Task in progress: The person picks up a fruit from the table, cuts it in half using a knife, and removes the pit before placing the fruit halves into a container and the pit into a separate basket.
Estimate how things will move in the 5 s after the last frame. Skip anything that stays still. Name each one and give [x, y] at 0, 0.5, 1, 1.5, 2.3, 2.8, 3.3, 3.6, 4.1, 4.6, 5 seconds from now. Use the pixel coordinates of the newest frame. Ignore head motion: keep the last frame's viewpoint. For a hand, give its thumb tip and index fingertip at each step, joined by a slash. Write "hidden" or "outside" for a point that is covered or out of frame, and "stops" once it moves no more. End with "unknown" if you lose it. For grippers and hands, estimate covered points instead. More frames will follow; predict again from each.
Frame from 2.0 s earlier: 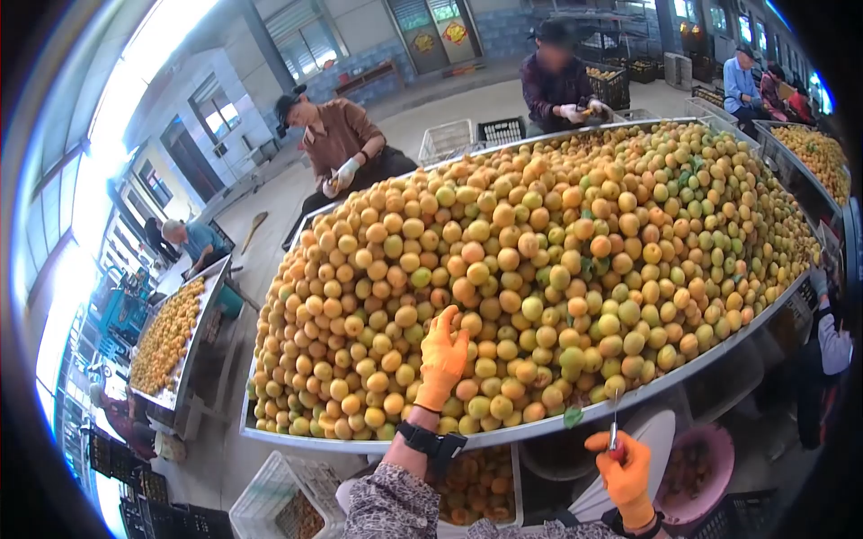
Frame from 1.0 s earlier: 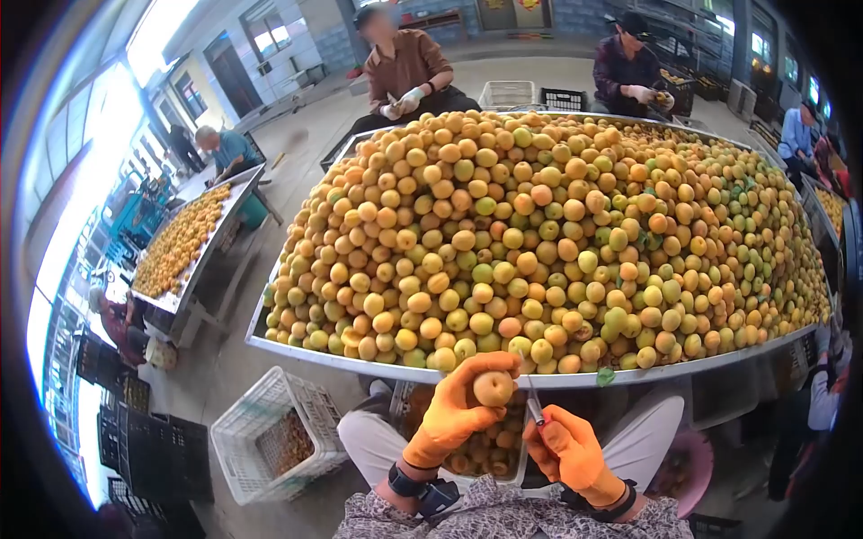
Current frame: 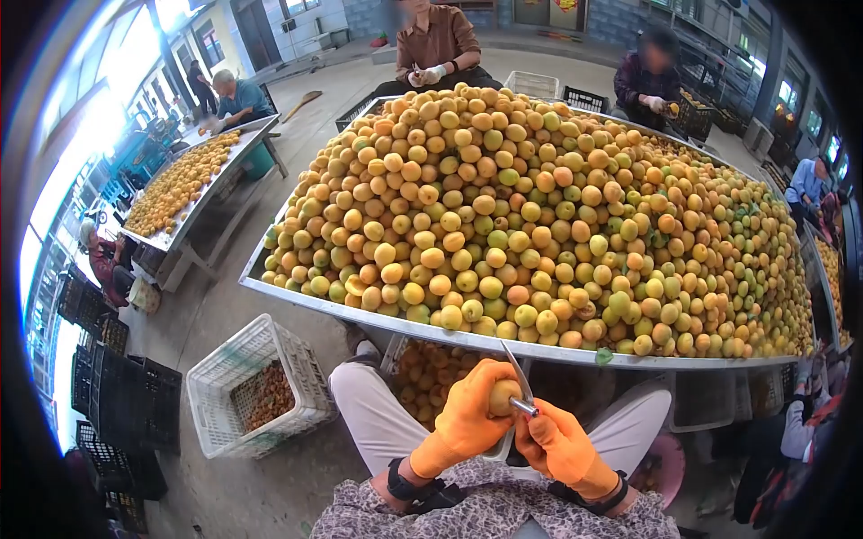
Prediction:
red-handled curved knife: [525, 400] [508, 397] [553, 384] [524, 403] [536, 408] [517, 412] [514, 411] [520, 409] [520, 412] [529, 427] [543, 437]
orange-yellow apricot: [504, 398] [499, 397] [481, 356] [502, 377] [510, 387] [478, 379] [494, 386] [503, 386] [503, 388] [512, 404] [531, 414]
left hand: [520, 409]/[513, 376] [507, 408]/[508, 381] [477, 345]/[486, 341] [486, 371]/[517, 355] [488, 382]/[520, 357] [450, 363]/[501, 362] [470, 382]/[506, 362] [480, 387]/[511, 362] [481, 389]/[508, 362] [502, 417]/[517, 375] [515, 437]/[543, 386]
right hand: [537, 414]/[522, 433] [512, 412]/[500, 421] [551, 402]/[556, 435] [535, 412]/[517, 431] [555, 415]/[524, 440] [532, 420]/[516, 449] [526, 418]/[515, 450] [534, 419]/[516, 450] [534, 420]/[512, 447] [537, 437]/[505, 445] [545, 444]/[515, 427]

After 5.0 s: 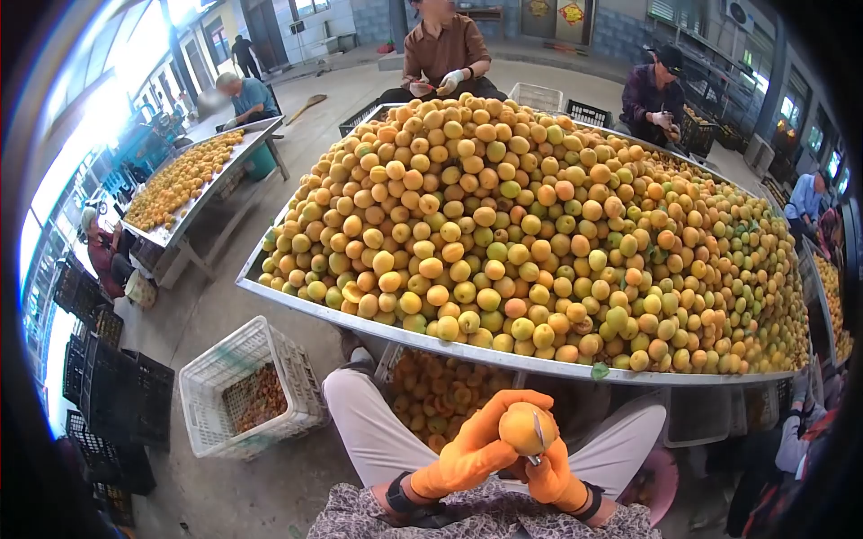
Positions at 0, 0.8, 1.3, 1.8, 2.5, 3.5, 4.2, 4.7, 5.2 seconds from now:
red-handled curved knife: [538, 451] [544, 454] [555, 463] [588, 436] [521, 425] [520, 396] [494, 427] [486, 424] [488, 407]
orange-yellow apricot: [527, 429] [530, 441] [549, 441] [500, 397] [513, 420] [431, 428] [449, 440] [462, 417] [473, 423]
left hand: [511, 451]/[539, 400] [521, 473]/[549, 406] [553, 478]/[568, 401] [503, 410]/[520, 379] [518, 413]/[529, 394] [429, 399]/[446, 409] [443, 409]/[464, 417] [446, 401]/[464, 386] [460, 433]/[470, 386]
right hand: [540, 458]/[510, 440] [541, 462]/[517, 459] [549, 463]/[519, 458] [545, 461]/[553, 450] [505, 435]/[516, 393] [489, 419]/[491, 398] [461, 455]/[472, 428] [469, 441]/[484, 426] [469, 439]/[484, 430]

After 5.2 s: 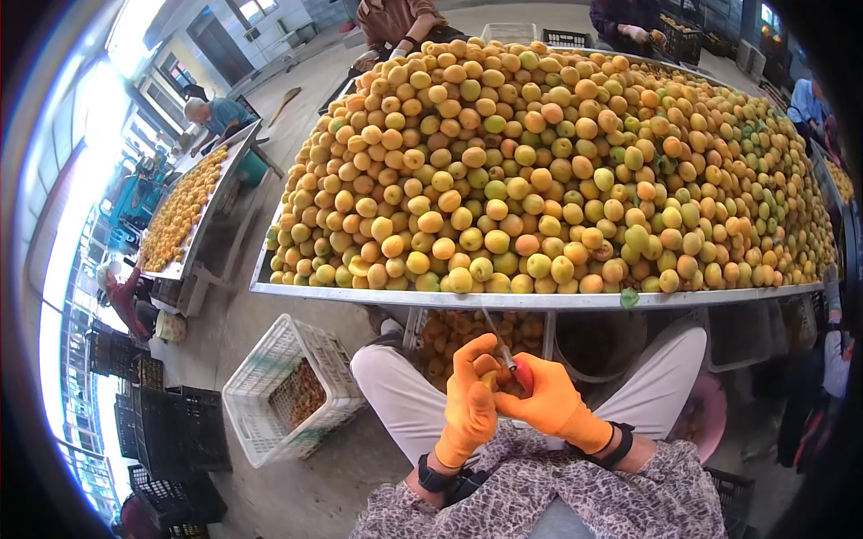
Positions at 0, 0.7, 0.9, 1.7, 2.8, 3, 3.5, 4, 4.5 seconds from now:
red-handled curved knife: [508, 358] [506, 366] [511, 360] [521, 368] [656, 318] [661, 319] [698, 299] [690, 245] [568, 329]
yellow apricot: hidden hidden hidden hidden hidden hidden [616, 113] [627, 155] [523, 292]
left hand: [473, 394]/[485, 339] [503, 385]/[501, 357] [510, 381]/[501, 355] [466, 363]/[503, 381] [494, 278]/[492, 265] [528, 208]/[525, 193] [615, 136]/[632, 112] [616, 142]/[627, 139] [475, 264]/[547, 264]
right hand: [493, 397]/[509, 384] [491, 410]/[502, 365] [498, 403]/[507, 364] [499, 420]/[508, 367] [639, 333]/[641, 323] [648, 336]/[646, 330] [688, 313]/[688, 308] [702, 258]/[679, 271] [579, 343]/[564, 359]

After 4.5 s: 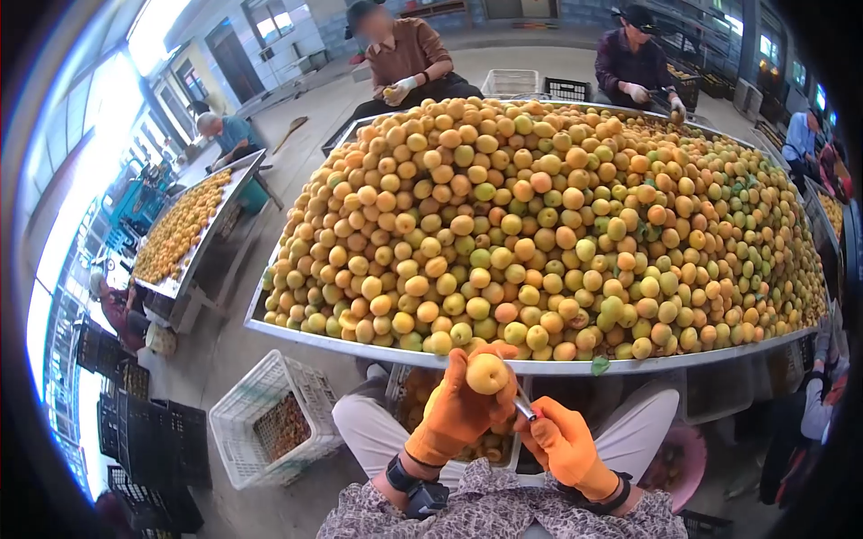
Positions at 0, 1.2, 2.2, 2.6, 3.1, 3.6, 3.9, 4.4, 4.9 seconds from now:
red-handled curved knife: [525, 407] [519, 419] [498, 441] [501, 436] [508, 448] [539, 476] [524, 469] [532, 464] [530, 459]
yellow apricot: [487, 373] [483, 411] [465, 408] [478, 410] [488, 435] [513, 474] [501, 463] [506, 460] [500, 448]
left hand: [446, 348]/[511, 349] [486, 411]/[497, 394] [438, 418]/[477, 380] [448, 422]/[491, 385] [468, 451]/[500, 401] [499, 504]/[544, 438] [490, 489]/[514, 432] [503, 483]/[519, 428] [500, 476]/[513, 421]
right hand: [531, 421]/[520, 431] [528, 434]/[524, 453] [507, 455]/[503, 474] [512, 447]/[499, 464] [512, 466]/[498, 458] [524, 482]/[496, 461] [528, 476]/[506, 467] [532, 470]/[502, 454] [525, 464]/[518, 460]

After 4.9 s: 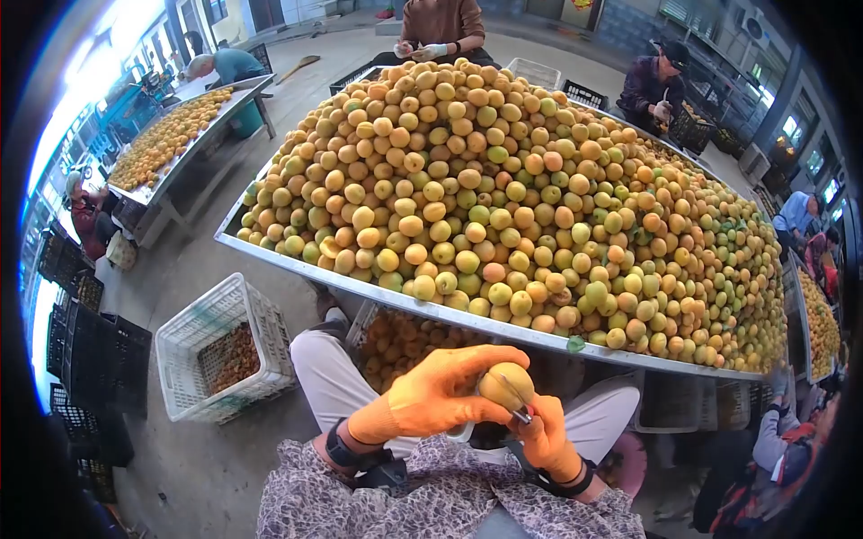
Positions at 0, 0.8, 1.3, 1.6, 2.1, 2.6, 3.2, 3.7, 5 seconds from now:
red-handled curved knife: [522, 412] [493, 369] [541, 341] [537, 341] [511, 348] [491, 365] [634, 374] [639, 374] [523, 362]
yellow apricot: [507, 388] [492, 387] [499, 374] [495, 376] [478, 391] [477, 389] hidden hidden hidden
yellow-green apricot: hidden hidden hidden hidden hidden hidden hidden [572, 195] [496, 329]
left hand: [505, 420]/[522, 360] [482, 377]/[495, 352] [458, 349]/[480, 346] [426, 352]/[439, 344] [469, 403]/[477, 375] [447, 374]/[452, 370] [545, 342]/[556, 329] [571, 210]/[580, 192] [466, 291]/[521, 301]
right hand: [520, 416]/[505, 414] [480, 404]/[491, 360] [519, 373]/[493, 350] [513, 385]/[490, 347] [478, 384]/[465, 370] [477, 393]/[466, 372] [611, 375]/[605, 368] [626, 376]/[616, 376] [537, 374]/[517, 396]

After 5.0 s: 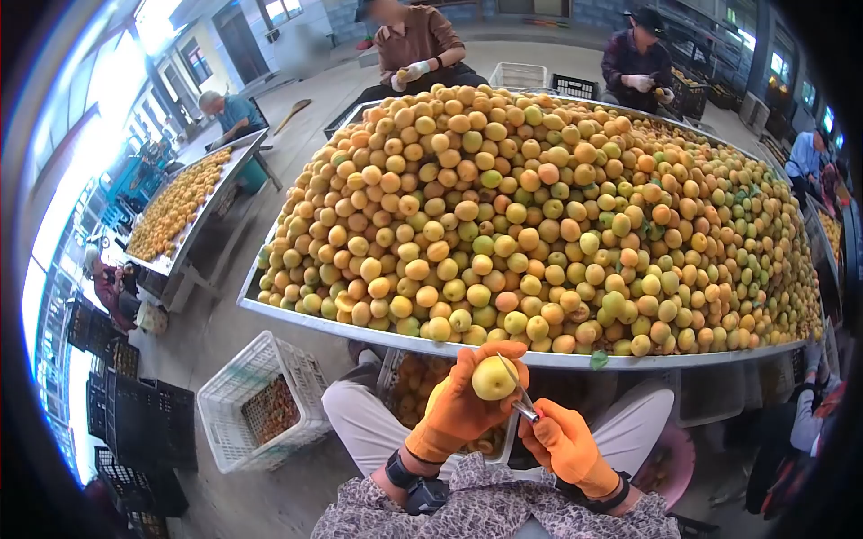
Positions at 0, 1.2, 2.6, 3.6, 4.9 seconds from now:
red-handled curved knife: [526, 406] [507, 431] [523, 449] [530, 453] [484, 437]
yellow-green apricot: [495, 379] [486, 409] [492, 439] [504, 448] [478, 433]
left hand: [459, 348]/[519, 346] [486, 438]/[495, 378] [502, 467]/[508, 414] [516, 487]/[521, 432] [471, 396]/[500, 405]
right hand: [538, 419]/[525, 437] [510, 443]/[498, 453] [526, 463]/[505, 466] [527, 461]/[498, 456] [475, 449]/[470, 408]

